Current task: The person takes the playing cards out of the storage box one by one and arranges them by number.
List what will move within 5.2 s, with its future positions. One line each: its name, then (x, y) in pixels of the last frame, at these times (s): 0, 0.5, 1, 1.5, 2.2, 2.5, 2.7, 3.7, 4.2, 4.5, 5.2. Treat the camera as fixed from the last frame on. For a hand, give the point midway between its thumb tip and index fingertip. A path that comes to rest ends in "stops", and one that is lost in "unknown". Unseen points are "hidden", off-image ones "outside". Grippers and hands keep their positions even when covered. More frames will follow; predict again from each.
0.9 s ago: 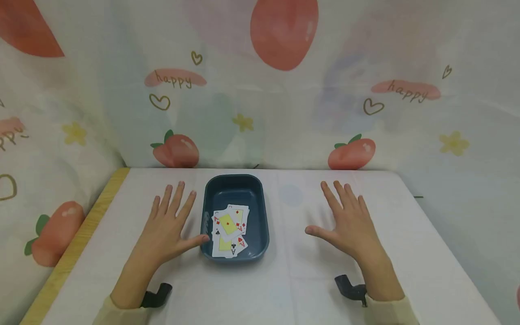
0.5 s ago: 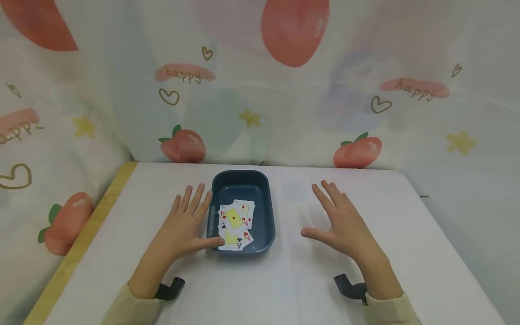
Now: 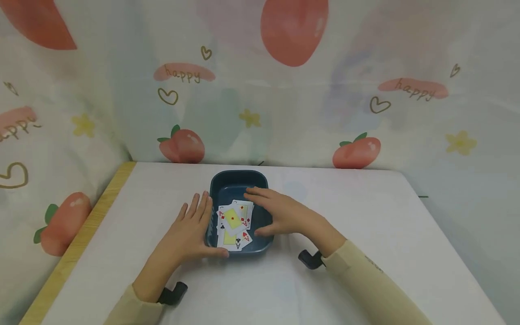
ace of diamonds playing card: (232, 218) (232, 218) (234, 219) (233, 221) (249, 202) (262, 194) (273, 188) (293, 186) (296, 191) stops
right hand: (259, 215) (242, 217) (242, 221) (241, 221) (258, 202) (271, 194) (281, 189) (300, 186) (303, 192) (302, 193) (293, 185)

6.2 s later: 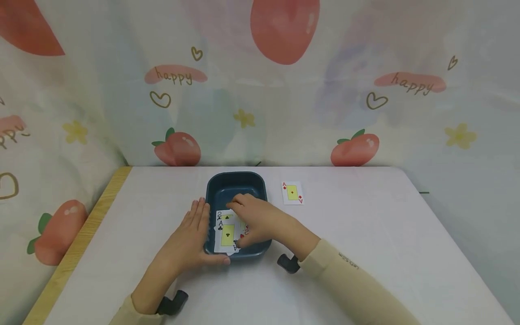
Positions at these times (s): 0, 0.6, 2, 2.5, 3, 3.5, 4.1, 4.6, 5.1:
ace of clubs playing card: (227, 235) (227, 234) (227, 234) (225, 234) (226, 229) (227, 231) (230, 229) (232, 221) (234, 215)
right hand: (241, 224) (236, 236) (235, 233) (236, 235) (236, 233) (237, 232) (239, 229) (239, 222) (241, 216)

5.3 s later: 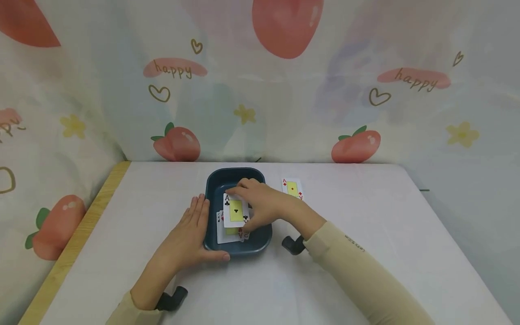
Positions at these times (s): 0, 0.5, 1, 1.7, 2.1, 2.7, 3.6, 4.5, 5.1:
ace of clubs playing card: (236, 210) (250, 201) (265, 194) (287, 187) (299, 185) (310, 183) (319, 189) stops
right hand: (243, 211) (258, 201) (274, 194) (296, 186) (307, 185) (317, 184) (326, 188) stops

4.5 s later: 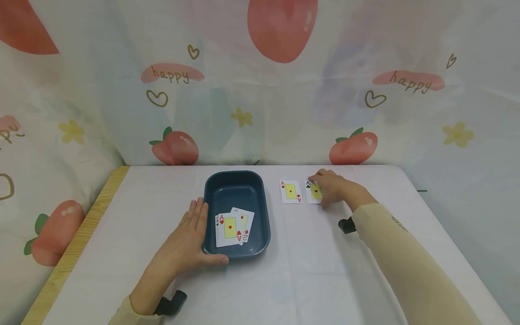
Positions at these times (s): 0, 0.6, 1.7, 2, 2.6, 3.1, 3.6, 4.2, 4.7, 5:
ace of hearts playing card: (230, 227) (230, 227) (230, 227) (230, 227) (230, 227) (229, 227) (230, 227) (229, 229) (232, 223) (236, 219)
right hand: (322, 192) (321, 191) (258, 200) (249, 210) (241, 224) (238, 228) (237, 229) (236, 230) (238, 224) (242, 220)

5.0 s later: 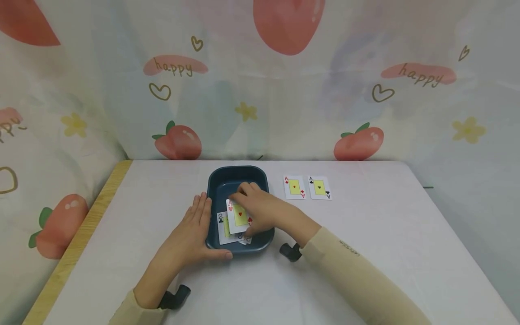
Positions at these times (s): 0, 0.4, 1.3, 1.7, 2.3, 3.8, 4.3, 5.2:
ace of clubs playing card: (319, 187) (319, 187) (319, 187) (319, 187) (319, 187) (319, 187) (319, 187) (313, 178)
ace of hearts playing card: (240, 215) (250, 203) (278, 193) (291, 191) (309, 184) (347, 185) (347, 187) (337, 178)
right hand: (246, 216) (257, 203) (285, 193) (298, 190) (317, 183) (351, 186) (312, 203) (306, 194)

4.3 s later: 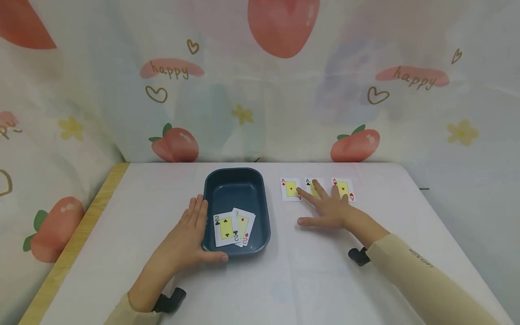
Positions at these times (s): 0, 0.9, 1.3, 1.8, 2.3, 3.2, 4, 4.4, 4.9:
ace of diamonds playing card: (291, 189) (288, 180) stops
ace of clubs playing card: (314, 189) (309, 180) stops
ace of hearts playing card: (343, 189) (333, 180) stops
two of clubs playing card: (227, 228) (227, 228) (227, 228) (226, 228) (225, 228) (253, 193) (285, 195) (296, 198) (297, 203)
right hand: (308, 204) (303, 195) (264, 199) (237, 227) (234, 226) (261, 192) (293, 196) (304, 199) (305, 203)

